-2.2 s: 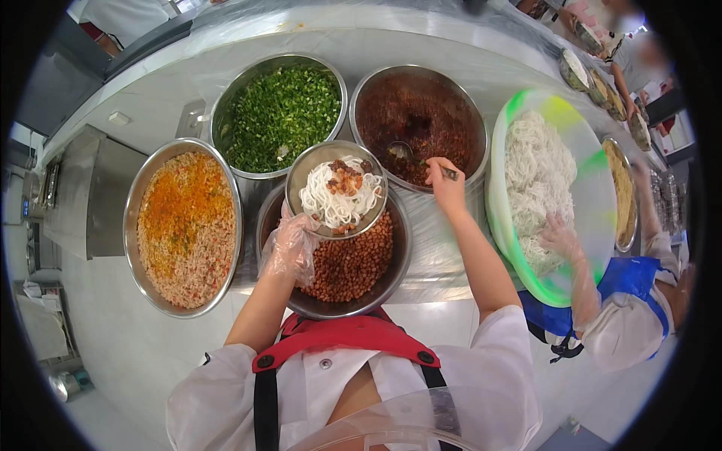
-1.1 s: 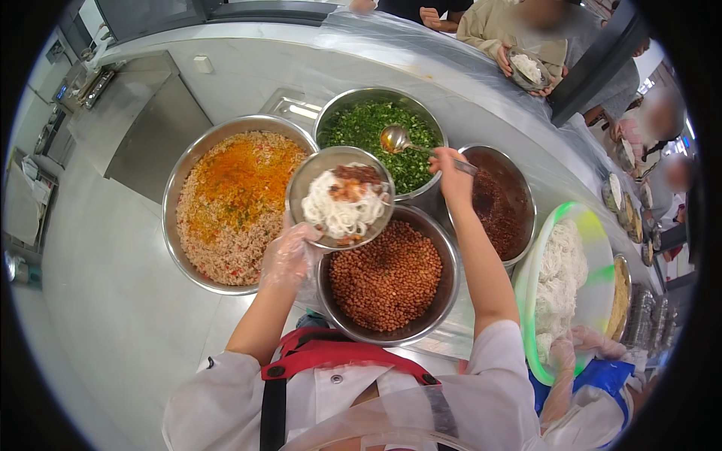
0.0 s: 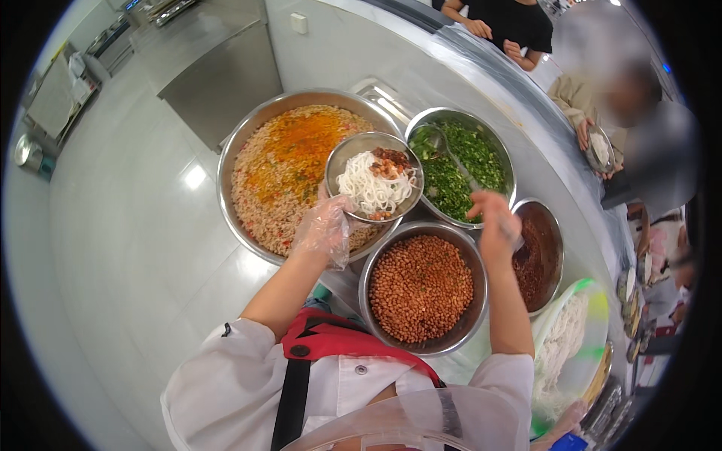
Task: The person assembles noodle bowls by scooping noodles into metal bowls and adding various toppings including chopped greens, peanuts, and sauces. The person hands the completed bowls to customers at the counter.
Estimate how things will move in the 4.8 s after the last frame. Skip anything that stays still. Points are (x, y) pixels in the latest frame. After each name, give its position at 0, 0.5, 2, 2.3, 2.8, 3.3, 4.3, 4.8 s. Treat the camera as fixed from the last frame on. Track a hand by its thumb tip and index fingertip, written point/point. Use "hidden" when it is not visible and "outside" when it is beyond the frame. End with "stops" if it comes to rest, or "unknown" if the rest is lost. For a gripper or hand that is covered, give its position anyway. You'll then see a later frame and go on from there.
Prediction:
metal ladle: (463, 171) (359, 141) (421, 135) (513, 209) (505, 290) (527, 260) (525, 268) (496, 289)
metal bowl of white noodles: (373, 178) (262, 197) (341, 132) (424, 72) (495, 15) (495, 15) hidden hidden
metal bowl of white noodles: (599, 148) (599, 148) (599, 148) (599, 148) (599, 148) (558, 128) (475, 226) (466, 249)
left hand: (350, 208)/(341, 176) (265, 231)/(254, 207) (326, 162)/(332, 135) (374, 82)/(382, 78) (457, 39)/(441, 24) (550, 119)/(552, 117) (429, 235)/(432, 211) (433, 261)/(439, 228)
right hand: (480, 204)/(477, 196) (382, 149)/(376, 144) (430, 191)/(429, 172) (542, 234)/(530, 229) (523, 310)/(517, 305) (530, 266)/(528, 263) (535, 275)/(529, 272) (485, 318)/(490, 308)

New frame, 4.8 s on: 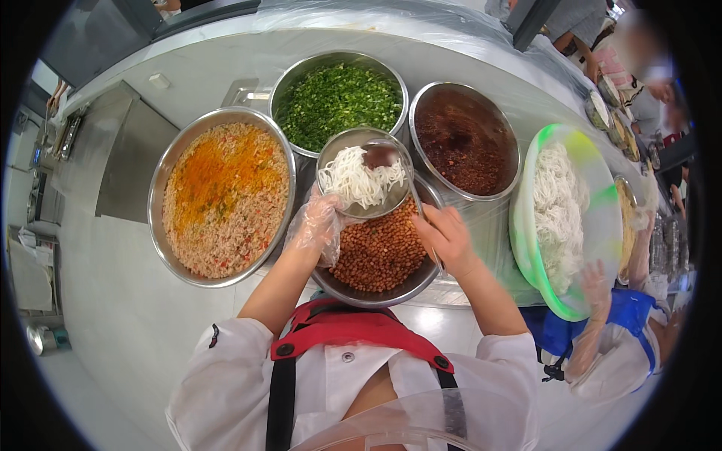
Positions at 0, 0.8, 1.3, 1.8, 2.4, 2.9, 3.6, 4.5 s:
metal ladle: (413, 194) (385, 233) (375, 129) (329, 132) (294, 127) (213, 167) (216, 189) (395, 153)
metal bowl of white noodles: (364, 174) (245, 199) (236, 199) (232, 198) (236, 182) (166, 249) (151, 272) (213, 62)
left hand: (341, 205)/(336, 170) (239, 238)/(241, 215) (232, 244)/(227, 217) (230, 246)/(222, 222) (249, 209)/(245, 191) (191, 272)/(183, 252) (175, 295)/(164, 279) (213, 85)/(225, 77)
right hand: (424, 230)/(416, 218) (395, 240)/(393, 237) (401, 120)/(394, 123) (332, 121)/(332, 128) (325, 140)/(320, 140) (228, 165)/(223, 165) (218, 168)/(221, 173) (433, 162)/(423, 160)

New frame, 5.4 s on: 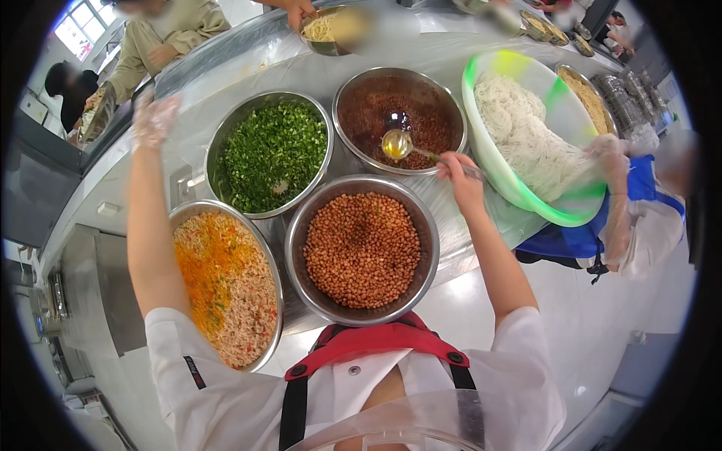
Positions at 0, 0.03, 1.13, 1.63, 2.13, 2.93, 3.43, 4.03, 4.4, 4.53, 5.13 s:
metal ladle: (426, 154) (426, 150) (416, 141) (385, 141) (376, 228) (355, 206) (271, 180) (241, 165) (194, 277) (160, 278) (184, 307)
metal bowl of yellow noodles: (333, 30) (333, 30) (319, 54) (314, 184) (266, 258) (220, 289) (213, 289) (204, 277) (196, 313) (192, 337) (190, 402)
left hand: (146, 95)/(164, 99) (165, 87)/(181, 93) (303, 82)/(307, 75) (310, 220)/(290, 192) (276, 289)/(250, 259) (241, 320)/(220, 293) (236, 325)/(212, 309) (228, 303)/(213, 289) (225, 323)/(207, 309) (222, 346)/(207, 335) (220, 411)/(206, 405)
right hand: (449, 162)/(441, 162) (442, 154)/(436, 155) (432, 133)/(426, 137) (423, 172)/(416, 160) (394, 235)/(389, 229) (384, 186)/(377, 191) (268, 172)/(274, 173) (247, 150)/(247, 154) (235, 288)/(221, 295) (191, 282)/(183, 283) (182, 304)/(185, 303)

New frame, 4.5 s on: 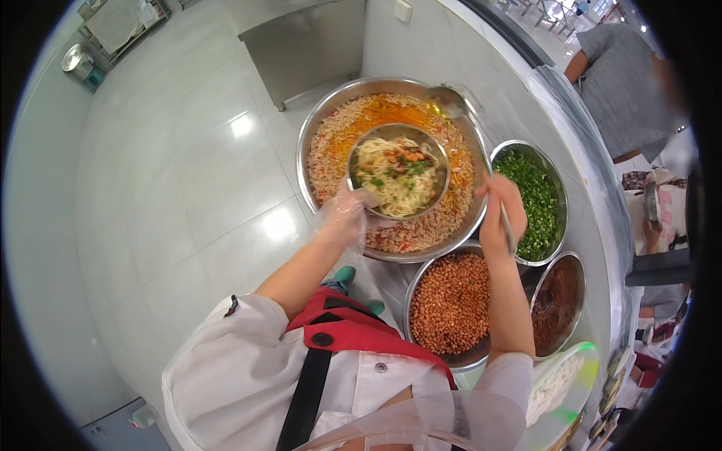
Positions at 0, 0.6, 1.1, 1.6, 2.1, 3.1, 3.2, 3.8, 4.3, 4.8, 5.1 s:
metal ladle: (481, 147) (375, 132) (433, 122) (556, 208) (553, 319) (552, 278) (550, 288) (550, 313) (477, 323) (464, 320) (505, 321)
metal bowl of yellow noodles: (397, 173) (289, 165) (355, 153) (446, 136) (524, 69) (516, 28) (525, 40) (520, 8) stops
metal bowl of white noodles: (652, 203) (652, 203) (652, 203) (652, 203) (652, 203) (652, 203) (652, 203) (650, 257) (578, 225) (467, 201) (464, 215)
left hand: (374, 201)/(366, 172) (264, 193)/(255, 167) (325, 175)/(317, 147) (458, 155)/(462, 144) (563, 95)/(564, 94) (580, 68)/(591, 86) (576, 67)/(581, 76) (616, 173)/(612, 168) (557, 200)/(557, 193) (456, 224)/(459, 193) (445, 238)/(451, 201)
right hand: (485, 189)/(483, 179) (380, 131)/(377, 132) (457, 126)/(448, 126) (539, 244)/(549, 233) (558, 342)/(555, 335) (549, 284)/(551, 283) (548, 287)/(548, 287) (556, 326)/(552, 322) (475, 334)/(479, 329) (468, 330)/(464, 327) (518, 339)/(512, 333)

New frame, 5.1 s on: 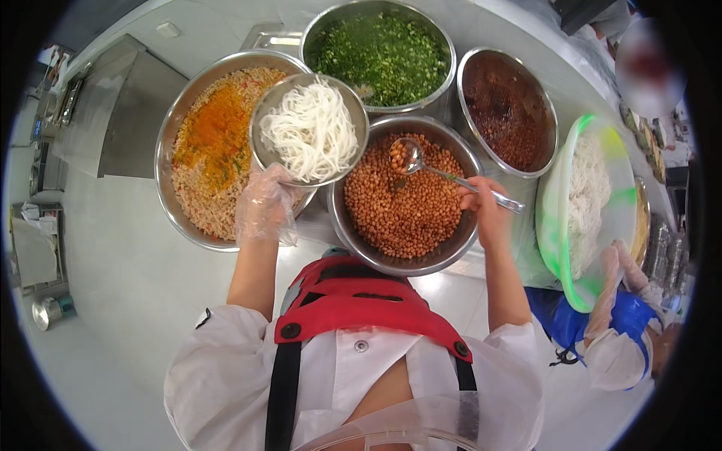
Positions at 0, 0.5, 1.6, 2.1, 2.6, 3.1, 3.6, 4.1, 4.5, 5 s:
metal ladle: (449, 177) (399, 136) (405, 55) (403, 48) (397, 110) (507, 135) (501, 139) (525, 129) (485, 95) (285, 122)
metal bowl of white noodles: (309, 130) (325, 128) (274, 111) (275, 118) (320, 101) (436, 129) (473, 144) (472, 134) (396, 142) (151, 228)
left hand: (289, 176)/(276, 137) (317, 169)/(307, 131) (278, 167)/(264, 137) (286, 163)/(269, 133) (312, 147)/(301, 111) (370, 166)/(362, 122) (399, 171)/(396, 129) (419, 154)/(412, 121) (372, 164)/(354, 128) (202, 239)/(184, 216)
right hand: (481, 183)/(470, 182) (421, 189)/(409, 175) (416, 50)/(412, 52) (430, 49)/(418, 52) (427, 158)/(418, 141) (511, 138)/(510, 136) (515, 138)/(508, 139) (533, 162)/(534, 153) (510, 150)/(502, 141) (300, 130)/(296, 126)

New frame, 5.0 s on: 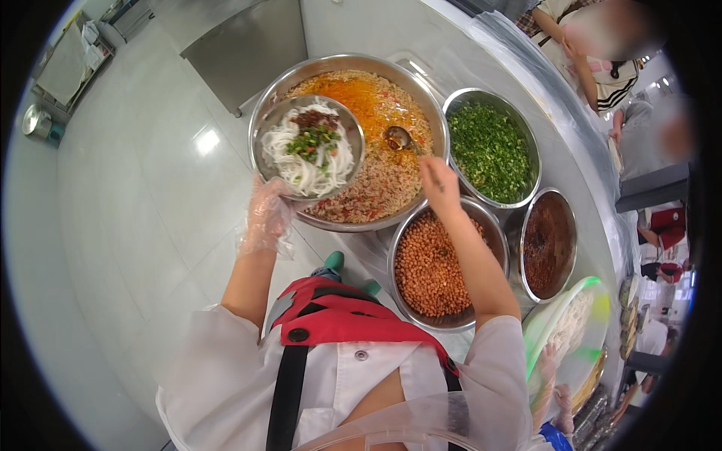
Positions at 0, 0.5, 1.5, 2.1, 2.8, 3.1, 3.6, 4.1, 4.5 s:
metal ladle: (416, 152) (421, 145) (558, 250) (548, 260) (531, 240) (529, 249) (559, 250) (551, 171) (485, 127)
metal bowl of white noodles: (308, 148) (286, 134) (554, 76) (604, 73) (604, 73) (604, 73) (604, 73) hidden hidden
metal bowl of white noodles: (618, 146) (618, 146) (618, 146) (618, 146) (549, 114) (524, 123) (488, 161) (470, 159) (405, 119)
left hand: (291, 188)/(278, 155) (288, 170)/(281, 142) (492, 56)/(497, 58) (531, 27)/(517, 28) (561, 127)/(558, 126) (533, 143)/(533, 134) (483, 178)/(483, 159) (464, 174)/(459, 145) (394, 138)/(389, 113)
right hand: (423, 167)/(422, 161) (448, 140)/(440, 144) (568, 267)/(563, 262) (553, 270)/(551, 267) (529, 247)/(530, 244) (530, 254)/(528, 251) (570, 263)/(565, 259) (544, 201)/(547, 194) (483, 131)/(483, 130)

